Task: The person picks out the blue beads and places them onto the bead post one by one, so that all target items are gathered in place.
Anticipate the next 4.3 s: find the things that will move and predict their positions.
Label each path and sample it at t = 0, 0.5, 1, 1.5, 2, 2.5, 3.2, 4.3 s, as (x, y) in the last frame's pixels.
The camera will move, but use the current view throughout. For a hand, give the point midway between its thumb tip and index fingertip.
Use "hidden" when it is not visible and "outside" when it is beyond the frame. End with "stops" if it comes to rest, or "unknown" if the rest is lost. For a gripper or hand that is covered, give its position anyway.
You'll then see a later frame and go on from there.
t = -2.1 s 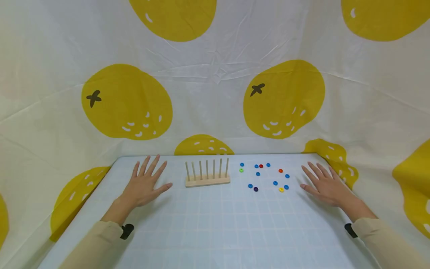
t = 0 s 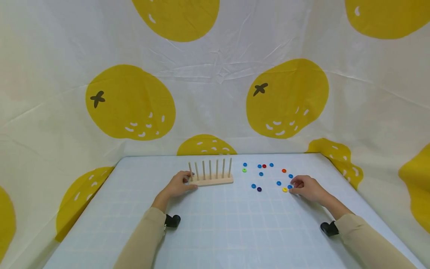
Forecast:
blue bead: (290, 187) (290, 186) (289, 183) (279, 176) (265, 171) (250, 171) (227, 173) (205, 169)
right hand: (291, 189) (292, 190) (291, 188) (280, 180) (265, 175) (249, 174) (225, 177) (202, 172)

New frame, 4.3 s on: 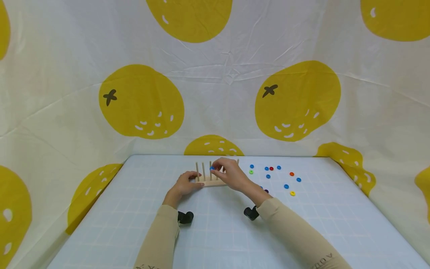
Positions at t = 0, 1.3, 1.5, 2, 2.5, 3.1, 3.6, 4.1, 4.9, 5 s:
blue bead: (212, 169) (197, 161) (196, 163) (196, 165) (199, 180) stops
right hand: (210, 172) (195, 164) (194, 165) (195, 167) (203, 165) (236, 166) (270, 171) (295, 172) (303, 181) (302, 181)

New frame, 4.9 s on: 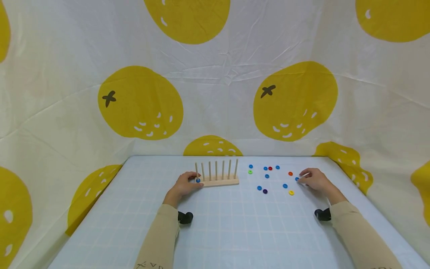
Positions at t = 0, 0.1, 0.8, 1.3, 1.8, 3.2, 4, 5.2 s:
blue bead: (297, 179) (297, 179) (297, 179) (286, 173) (271, 167) (233, 165) (215, 162) (196, 162)
right hand: (301, 180) (300, 181) (299, 181) (286, 175) (272, 170) (232, 168) (213, 165) (194, 164)

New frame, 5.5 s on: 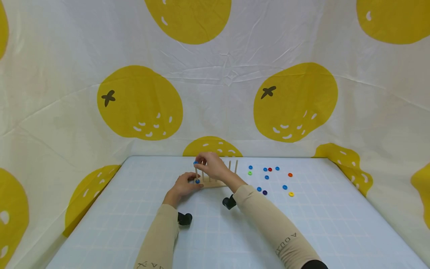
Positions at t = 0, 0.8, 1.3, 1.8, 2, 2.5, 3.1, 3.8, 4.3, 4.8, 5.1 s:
blue bead: (196, 162) (196, 170) (197, 179) stops
right hand: (193, 165) (194, 167) (204, 166) (220, 164) (230, 163) (252, 167) (275, 177) (285, 187) (286, 190) (286, 188) (285, 185)

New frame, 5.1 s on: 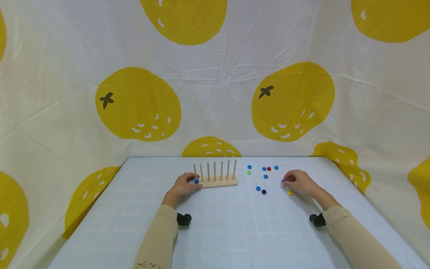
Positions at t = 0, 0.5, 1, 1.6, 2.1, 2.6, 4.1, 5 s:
blue bead: (283, 181) (275, 177) (260, 175) (246, 172) (234, 172) (224, 170) (197, 162) (194, 164)
right hand: (284, 184) (275, 180) (260, 178) (245, 176) (233, 175) (223, 174) (195, 163) (192, 167)

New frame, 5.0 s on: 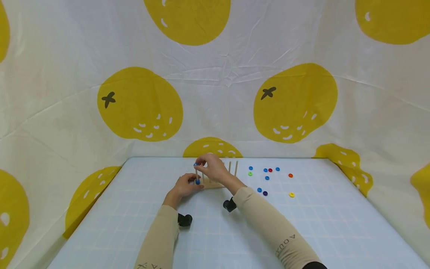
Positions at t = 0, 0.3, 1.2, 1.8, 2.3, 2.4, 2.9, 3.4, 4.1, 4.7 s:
blue bead: (196, 164) (195, 166) (197, 179) stops
right hand: (193, 167) (194, 168) (203, 167) (227, 162) (257, 159) (263, 159) (278, 164) (278, 169) (278, 173) (275, 167)

